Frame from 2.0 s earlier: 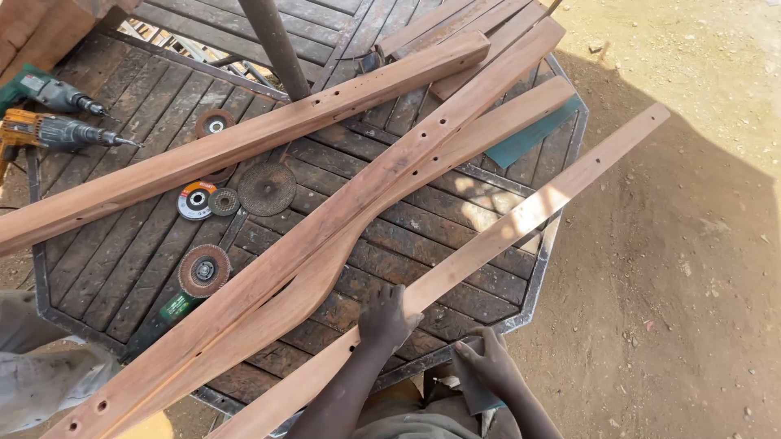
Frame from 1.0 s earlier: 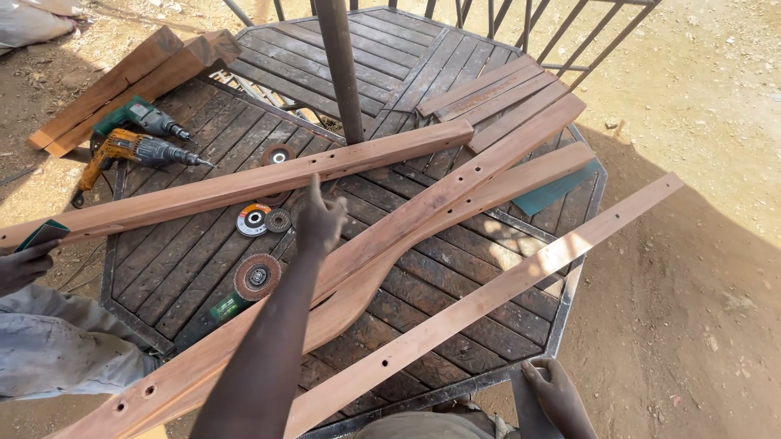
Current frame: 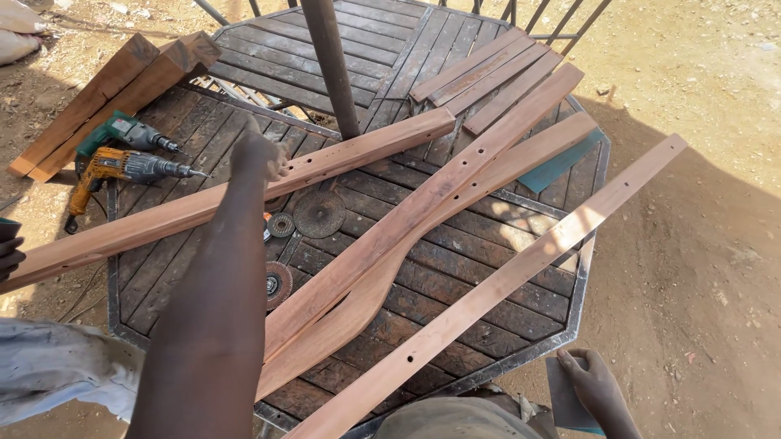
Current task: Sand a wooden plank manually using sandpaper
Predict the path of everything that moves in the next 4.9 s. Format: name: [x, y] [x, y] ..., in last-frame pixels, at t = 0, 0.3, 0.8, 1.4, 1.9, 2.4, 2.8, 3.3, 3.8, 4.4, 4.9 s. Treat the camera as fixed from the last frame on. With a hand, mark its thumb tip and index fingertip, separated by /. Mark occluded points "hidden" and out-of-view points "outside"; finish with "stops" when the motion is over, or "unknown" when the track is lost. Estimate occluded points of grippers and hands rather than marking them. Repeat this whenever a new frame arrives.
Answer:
long curved wooden plank with drilled holes: [488, 295] [488, 295] [509, 272] [529, 259] [524, 255] [507, 263] [502, 261] [499, 259] [499, 256] stops
folded gray sandpaper piece: [565, 396] [548, 386] [558, 400] [553, 359] [541, 358] [476, 320] [472, 316] [466, 309] [482, 290] stops
left hand: [265, 134]/[253, 122] [428, 266]/[415, 244] [468, 328]/[454, 298] [475, 298]/[453, 296] [467, 297]/[452, 299] [458, 294]/[445, 301] [454, 290]/[448, 295] [448, 288]/[441, 300] stops
right hand: [559, 350]/[561, 358] [548, 348]/[552, 350] [555, 365]/[563, 369] [543, 327]/[547, 329] [534, 329]/[537, 335] [481, 302]/[498, 308] [482, 297]/[497, 310] [482, 288]/[491, 301] [489, 277]/[500, 290] [492, 280]/[500, 294] [497, 277]/[502, 293]

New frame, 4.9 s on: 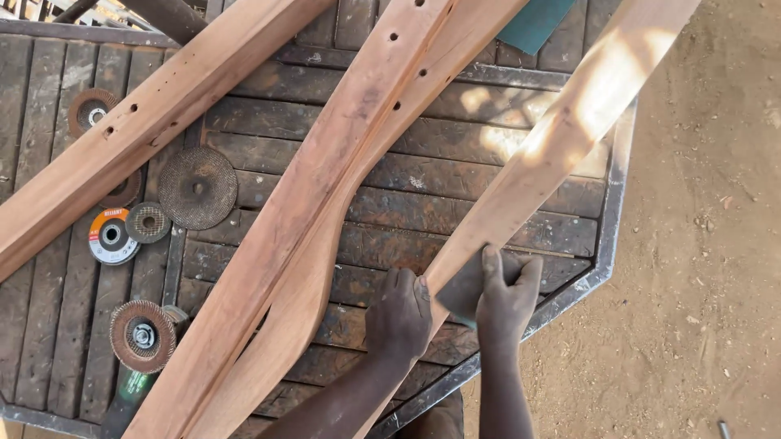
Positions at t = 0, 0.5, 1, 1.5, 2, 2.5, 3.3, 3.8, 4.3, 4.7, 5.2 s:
long curved wooden plank with drilled holes: [486, 224] [492, 213] [491, 217] [495, 200] [509, 200] [509, 197] [517, 195] [513, 186] [499, 208] [484, 218] [505, 196]
folded gray sandpaper piece: [470, 287] [479, 279] [449, 281] [481, 253] [487, 262] [499, 241] [494, 244] [512, 215] [527, 201] [516, 214] [521, 220]
left hand: [417, 282]/[412, 294] [416, 285]/[411, 297] [415, 286]/[412, 298] [430, 292]/[420, 292] [430, 276]/[428, 277] [480, 217]/[470, 216] [503, 189]/[511, 171] [497, 193]/[503, 171] [476, 192]/[476, 194] [494, 173]/[468, 171] [488, 173]/[469, 170]
right hand: [490, 251]/[504, 274] [484, 248]/[503, 271] [469, 239]/[502, 252] [492, 219]/[525, 233] [494, 223]/[513, 231] [507, 209]/[527, 219] [520, 206]/[530, 224] [535, 182]/[545, 200] [546, 169]/[554, 190] [542, 182]/[548, 199] [540, 187]/[560, 192]

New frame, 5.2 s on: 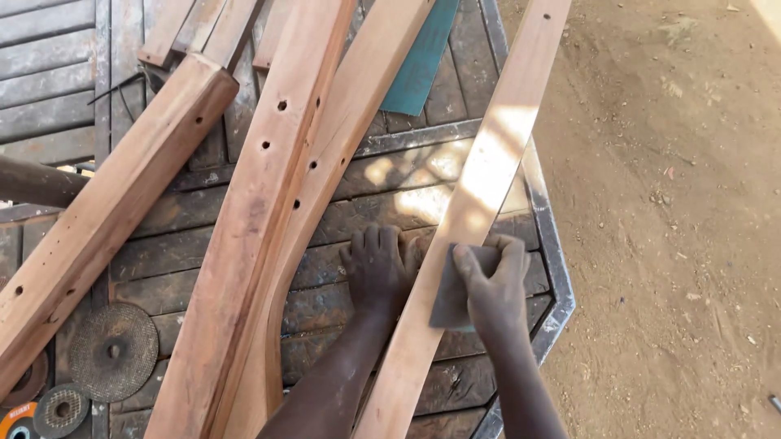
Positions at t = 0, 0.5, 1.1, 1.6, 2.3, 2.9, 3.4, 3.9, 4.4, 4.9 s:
long curved wooden plank with drilled holes: [439, 262] [439, 258] [440, 274] [450, 273] [427, 322] outside outside outside [459, 438] [468, 417]
folded gray sandpaper piece: [456, 290] [465, 261] [450, 320] [484, 257] [473, 314] outside outside outside [493, 326] [505, 291]
left hand: [415, 244]/[395, 247] [419, 240]/[396, 243] [416, 244]/[395, 247] [413, 248]/[395, 245] [421, 297]/[402, 289] outside outside outside outside outside
right hand: [462, 252]/[487, 248] [475, 227]/[504, 237] [467, 264]/[479, 276] [490, 218]/[512, 238] [465, 256]/[489, 270] outside outside [508, 425]/[530, 414] [488, 293]/[512, 302] [517, 245]/[526, 266]

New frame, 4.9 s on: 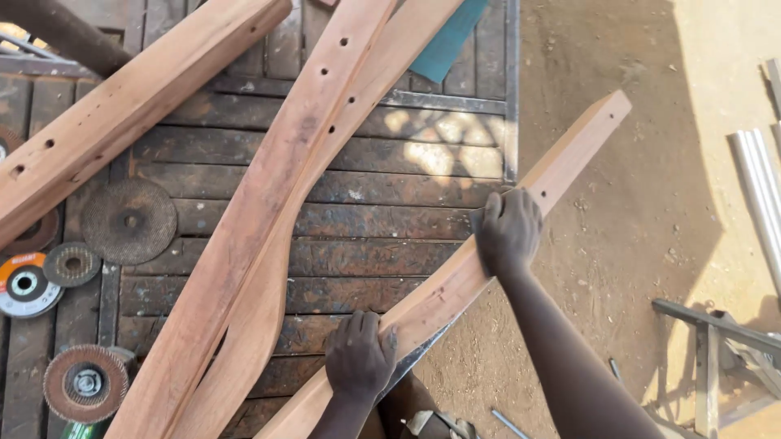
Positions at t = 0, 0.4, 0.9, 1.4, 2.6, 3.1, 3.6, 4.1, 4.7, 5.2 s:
long curved wooden plank with drilled holes: [437, 301] [445, 291] [484, 267] [481, 273] [519, 239] [514, 236] [511, 230] [526, 230] [511, 234] [539, 215]
folded gray sandpaper piece: [481, 222] [488, 223] [532, 223] [519, 240] [569, 222] [618, 139] [601, 151] [585, 199] [621, 160] hidden
left hand: [390, 326]/[377, 329] [397, 323]/[385, 325] [496, 290]/[473, 243] [485, 294]/[469, 256] [518, 233]/[497, 239] [510, 215]/[488, 236] [502, 212]/[485, 230] [509, 211]/[494, 232] [513, 224]/[488, 228] [542, 238]/[534, 200]
right hand: [498, 191]/[497, 208] [504, 194]/[500, 203] [564, 184]/[561, 191] [545, 190]/[542, 200] [551, 243]/[552, 219] [588, 146]/[582, 133] [576, 170]/[570, 151] [572, 207]/[556, 192] [599, 177]/[587, 160] [631, 151]/[622, 126]

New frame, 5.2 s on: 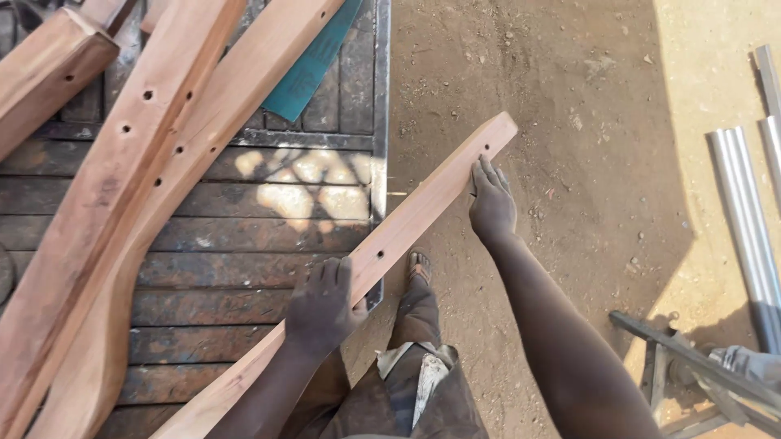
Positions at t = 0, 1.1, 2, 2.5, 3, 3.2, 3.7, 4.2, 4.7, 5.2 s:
long curved wooden plank with drilled holes: [356, 276] [388, 242] [381, 251] [376, 254] stops
folded gray sandpaper piece: hidden [502, 152] [505, 145] [503, 144] [464, 193] [472, 169] [462, 187] [461, 187] [464, 187] [453, 218]
left hand: [361, 298]/[349, 261] [401, 261]/[377, 230] [396, 263]/[374, 234] stops
right hand: [480, 198]/[472, 170] [504, 163]/[487, 139] [510, 162]/[496, 131] [513, 160]/[502, 131] [474, 208]/[446, 189] [474, 197]/[455, 166] [475, 205]/[454, 177] [473, 204]/[449, 185] [474, 206]/[451, 191] [471, 232]/[438, 221]

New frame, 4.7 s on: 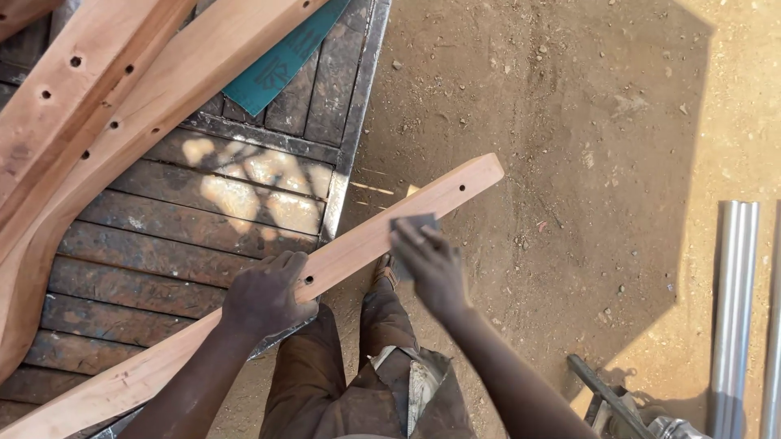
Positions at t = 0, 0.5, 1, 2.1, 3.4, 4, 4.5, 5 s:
long curved wooden plank with drilled holes: [298, 280] [298, 283] [297, 281] [229, 326] [151, 380] [211, 323] [206, 335] [193, 336]
folded gray sandpaper piece: [412, 239] [391, 270] [404, 241] [430, 221] [401, 239] [296, 317] [311, 318] [360, 301]
left hand: [325, 304]/[307, 265] [324, 301]/[306, 263] [324, 303]/[306, 262] [317, 304]/[303, 269] [175, 398]/[128, 374] [174, 373]/[129, 357] [173, 377]/[125, 366] [181, 381]/[125, 372]
right hand: [419, 261]/[396, 241] [407, 288]/[372, 270] [422, 261]/[394, 247] [433, 250]/[418, 219] [413, 258]/[408, 212] [303, 331]/[276, 318] [304, 334]/[287, 317] [356, 308]/[352, 282]

